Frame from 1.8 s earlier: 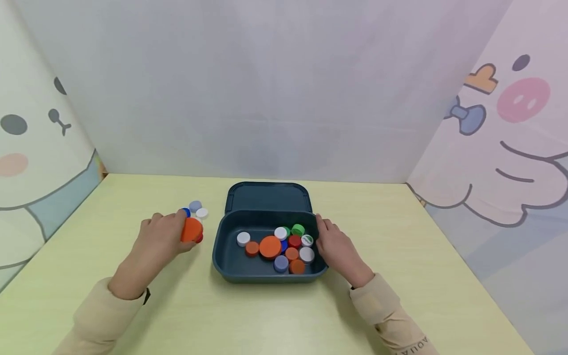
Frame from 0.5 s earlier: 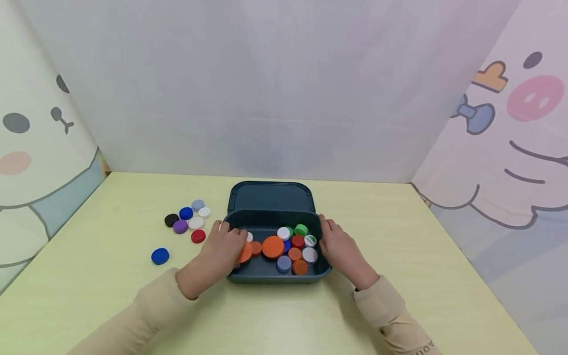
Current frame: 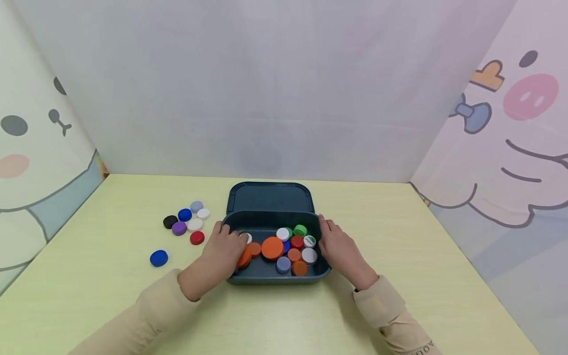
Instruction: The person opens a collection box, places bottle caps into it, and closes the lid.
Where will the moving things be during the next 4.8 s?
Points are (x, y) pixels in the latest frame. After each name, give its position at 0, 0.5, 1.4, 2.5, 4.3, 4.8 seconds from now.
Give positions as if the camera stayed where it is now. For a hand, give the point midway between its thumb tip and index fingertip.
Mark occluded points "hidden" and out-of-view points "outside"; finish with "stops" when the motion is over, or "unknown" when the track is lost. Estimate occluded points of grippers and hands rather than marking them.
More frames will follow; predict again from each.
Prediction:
red bottle cap: (197, 238) (197, 238) (197, 238) (200, 234) (262, 236) (263, 236)
left hand: (237, 257) (226, 229) (196, 242) (193, 240) (255, 238) (245, 229)

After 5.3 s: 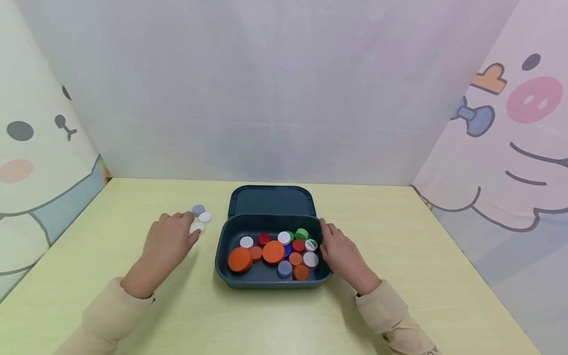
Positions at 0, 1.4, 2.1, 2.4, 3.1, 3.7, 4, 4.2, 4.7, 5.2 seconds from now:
blue bottle cap: hidden (172, 245) (239, 225) (253, 233) (257, 237) stops
left hand: (189, 231) (166, 252) (236, 229) (251, 236) (254, 240) (222, 216) (200, 221) (195, 225) (192, 231) (191, 233)

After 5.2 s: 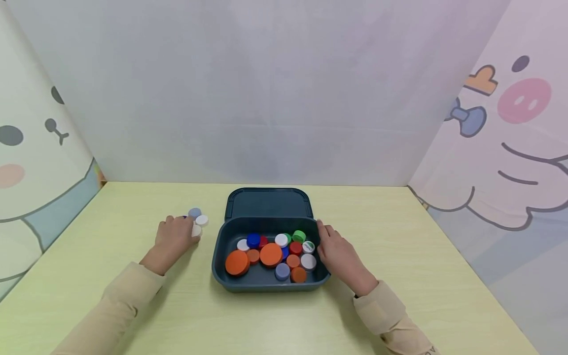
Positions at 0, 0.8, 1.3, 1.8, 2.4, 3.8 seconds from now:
wide white bottle cap: (196, 230) (215, 221) (242, 236) (242, 240) (242, 242) (235, 241)
left hand: (188, 236) (210, 225) (238, 241) (238, 246) (237, 250) (171, 238)

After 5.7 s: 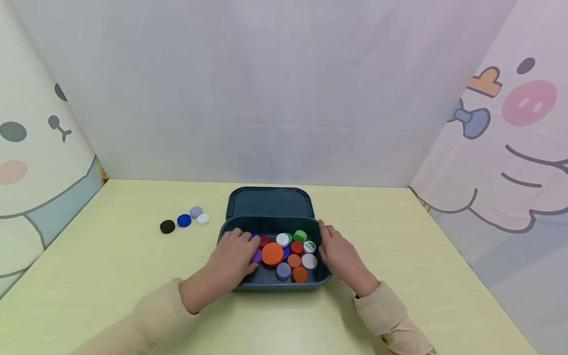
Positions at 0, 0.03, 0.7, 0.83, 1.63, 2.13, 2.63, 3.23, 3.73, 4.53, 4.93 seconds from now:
purple bottle cap: (256, 255) (257, 257) (257, 273) stops
black bottle cap: (167, 226) (167, 226) (167, 226) (167, 226) (167, 226) (168, 225) (169, 225) (182, 217) (225, 222) (252, 258) (251, 257)
left hand: (257, 259) (258, 261) (260, 274) (259, 275) (225, 224) (177, 221) (163, 231) (177, 221) (223, 227) (253, 260) (246, 242)

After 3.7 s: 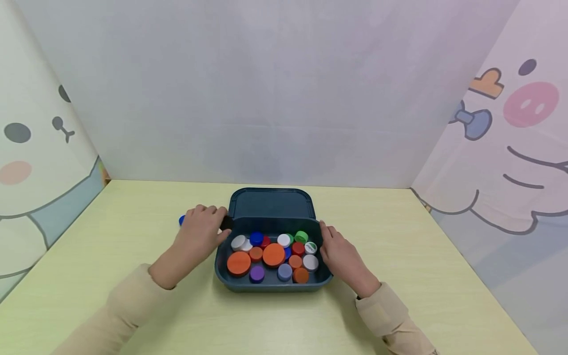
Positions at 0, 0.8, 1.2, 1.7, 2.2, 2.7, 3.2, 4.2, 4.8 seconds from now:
black bottle cap: (226, 223) (254, 258) stops
blue bottle cap: (183, 220) (183, 220) (183, 220) (183, 220) (183, 220) (188, 219) (193, 213) (244, 239) (245, 247)
left hand: (224, 227) (254, 261) (247, 243) (206, 214) (183, 221) (181, 224) (188, 218) (242, 243) (243, 250)

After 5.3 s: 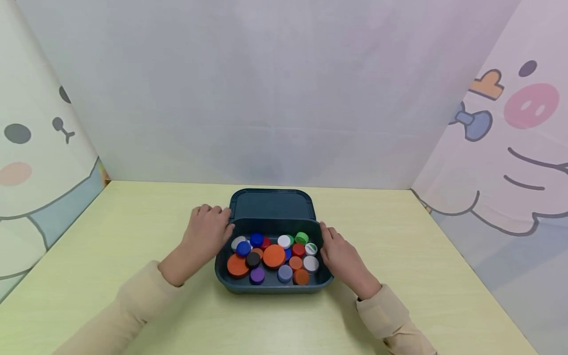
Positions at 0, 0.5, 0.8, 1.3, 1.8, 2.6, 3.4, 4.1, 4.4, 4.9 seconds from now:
small white bottle cap: (205, 220) (205, 220) (205, 220) (208, 219) (206, 217) (232, 233) (234, 260) stops
left hand: (228, 225) (200, 221) (198, 223) (201, 224) (201, 223) (228, 237) (233, 261) (229, 238) (212, 218) (190, 211)

